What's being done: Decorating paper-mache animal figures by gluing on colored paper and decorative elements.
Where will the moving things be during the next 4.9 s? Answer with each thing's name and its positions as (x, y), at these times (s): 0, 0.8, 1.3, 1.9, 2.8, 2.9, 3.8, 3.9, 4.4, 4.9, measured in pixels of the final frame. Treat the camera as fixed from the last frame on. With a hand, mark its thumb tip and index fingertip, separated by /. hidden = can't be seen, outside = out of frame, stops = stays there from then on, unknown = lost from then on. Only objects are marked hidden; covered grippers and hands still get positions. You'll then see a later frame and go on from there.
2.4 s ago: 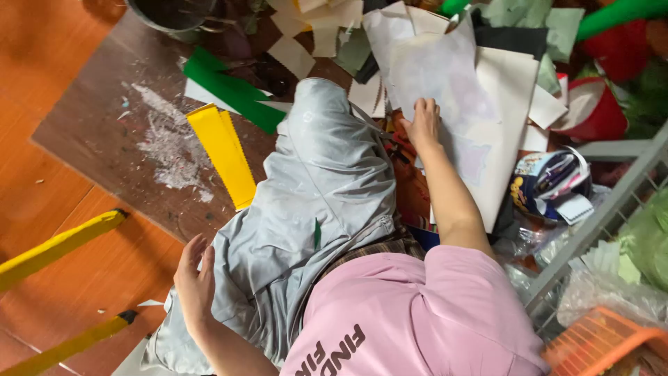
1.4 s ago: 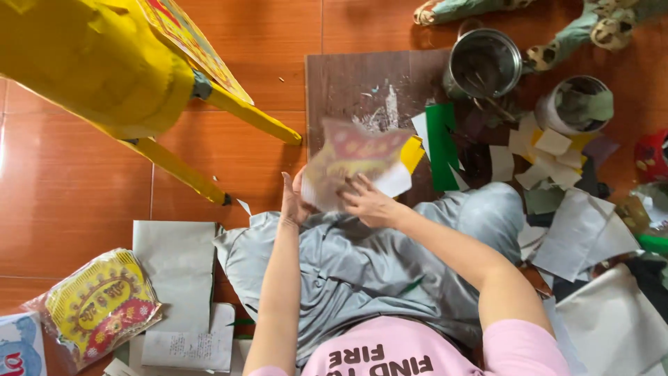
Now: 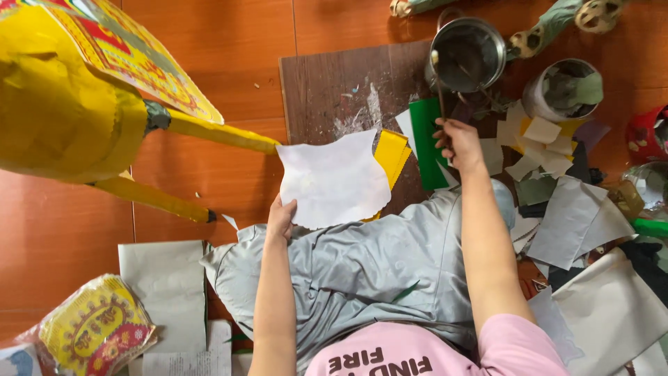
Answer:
thin wooden glue brush: (439, 94) (384, 165) (354, 150) (282, 166) (294, 186) (297, 197) (376, 152) (380, 137) (430, 127) (462, 83)
left hand: (296, 199)/(294, 185) (301, 208)/(294, 184) (298, 198)/(292, 184) (295, 196)/(291, 183) (292, 191)/(294, 180) (290, 190)/(295, 180) (267, 192)/(291, 183) (266, 192)/(290, 183) (280, 191)/(290, 184) (319, 189)/(306, 168)
right hand: (445, 123)/(436, 122) (412, 181)/(404, 174) (387, 171)/(380, 165) (316, 179)/(306, 172) (330, 200)/(318, 192) (335, 211)/(323, 203) (410, 166)/(397, 162) (407, 153)/(397, 147) (463, 158)/(457, 151) (329, 147)/(331, 145)

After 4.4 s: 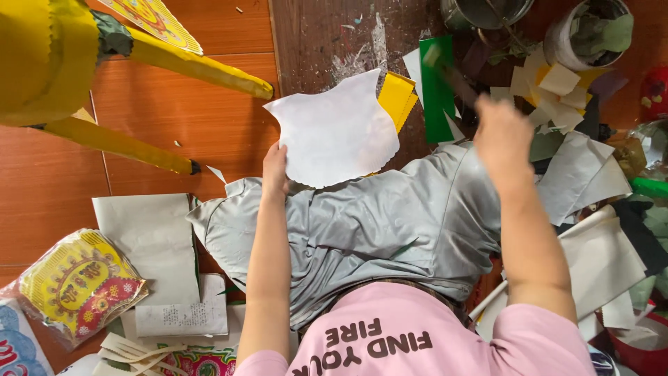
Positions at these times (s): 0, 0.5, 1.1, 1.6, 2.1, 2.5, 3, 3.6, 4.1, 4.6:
red and yellow printed paper cutout with white back: (334, 132) (353, 135) (342, 112) (303, 192) (147, 153) (102, 120) (100, 125) (132, 129) (134, 78) (136, 18)
thin wooden glue brush: (457, 81) (497, 25) stops
left hand: (279, 142)/(290, 136) (324, 143)/(312, 118) (313, 113)/(315, 100) (236, 115)/(252, 107) (48, 131)/(60, 125) outside/(4, 100) outside (10, 55)/(15, 42) outside outside
right hand: (487, 120)/(480, 113) (340, 97)/(341, 94) (331, 140)/(328, 130) (343, 143)/(344, 140) outside outside outside outside outside outside

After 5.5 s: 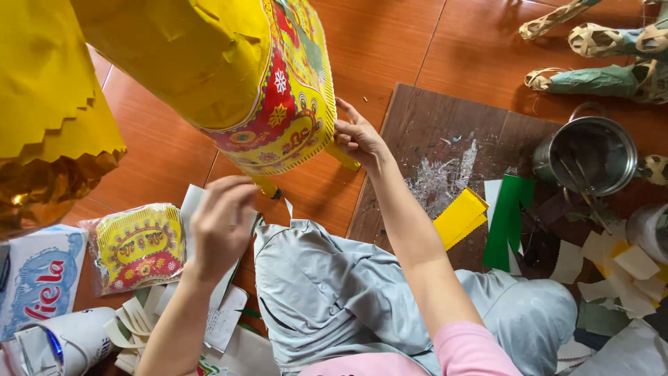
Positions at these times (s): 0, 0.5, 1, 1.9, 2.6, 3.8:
red and yellow printed paper cutout with white back: (278, 123) (263, 121) (271, 130) stops
yellow paper horse figure: (198, 63) (198, 63) (198, 63) (221, 86) (241, 90) (230, 78)
left hand: (250, 196)/(252, 188) (329, 139)/(322, 89) (350, 175)/(347, 151) (276, 172)/(263, 168) (277, 183)/(269, 164) (268, 181)/(263, 164)
right hand: (335, 121)/(334, 100) (338, 121)/(334, 96) (343, 128)/(337, 109) (319, 155)/(338, 121) (353, 181)/(363, 175) (350, 161)/(356, 144)

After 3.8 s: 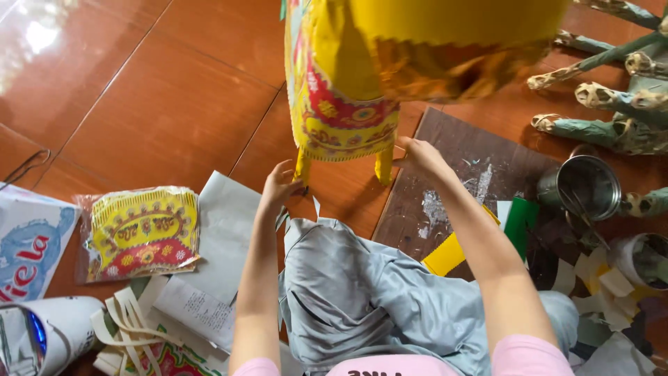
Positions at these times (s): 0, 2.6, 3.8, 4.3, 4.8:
yellow paper horse figure: (344, 68) (42, 108) (90, 39) stops
left hand: (302, 179)/(296, 161) (146, 223)/(145, 223) (347, 357)/(353, 346) (333, 348)/(335, 338) (294, 359)/(282, 372)
right hand: (391, 167)/(395, 153) (107, 96)/(96, 79) (439, 355)/(433, 338) unknown

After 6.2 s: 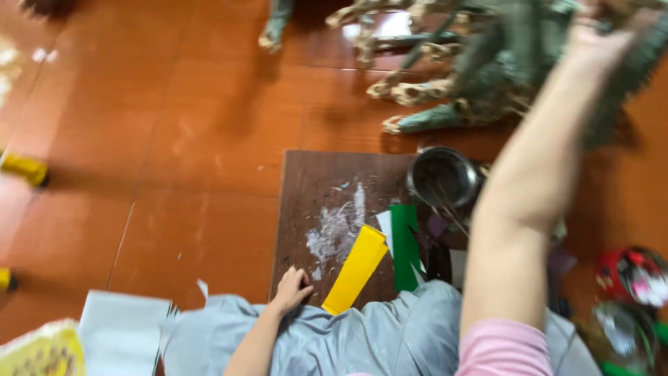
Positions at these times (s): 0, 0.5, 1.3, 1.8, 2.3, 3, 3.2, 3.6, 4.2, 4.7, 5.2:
woven bamboo horse frame with pale green paper: hidden hidden (357, 32) (253, 154) (254, 139) (299, 140) (307, 149) (299, 153) (288, 143) (300, 139) (305, 101)
left hand: (313, 287)/(306, 281) (333, 279)/(327, 274) (343, 271)/(337, 268) (336, 264)/(336, 257) (196, 210)/(172, 203) (211, 224)/(205, 222) (217, 224)/(211, 225) (219, 228)/(199, 215) (222, 234)/(214, 226) (228, 237)/(221, 231) (211, 227)/(203, 219)

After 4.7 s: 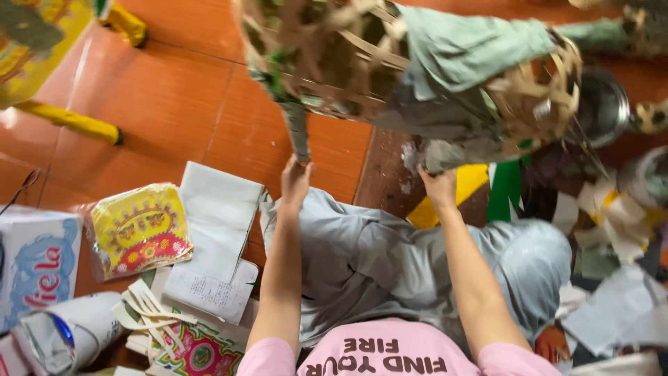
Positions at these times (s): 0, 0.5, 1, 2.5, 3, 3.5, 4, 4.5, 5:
woven bamboo horse frame with pale green paper: (417, 68) (446, 17) (376, 17) (462, 81) stops
left hand: (311, 163)/(305, 155) (301, 149)/(294, 139) (264, 84)/(251, 78) (396, 174)/(401, 171) (395, 170)/(399, 168) (397, 170)/(400, 168) (395, 166)/(398, 165) (388, 175)/(390, 175) (382, 178)/(384, 175)
right hand: (418, 166)/(433, 154) (420, 178)/(431, 159) (389, 148)/(391, 143) (519, 336)/(518, 352) (514, 355)/(519, 360) (512, 359)/(543, 373) outside outside (535, 346)/(565, 367)

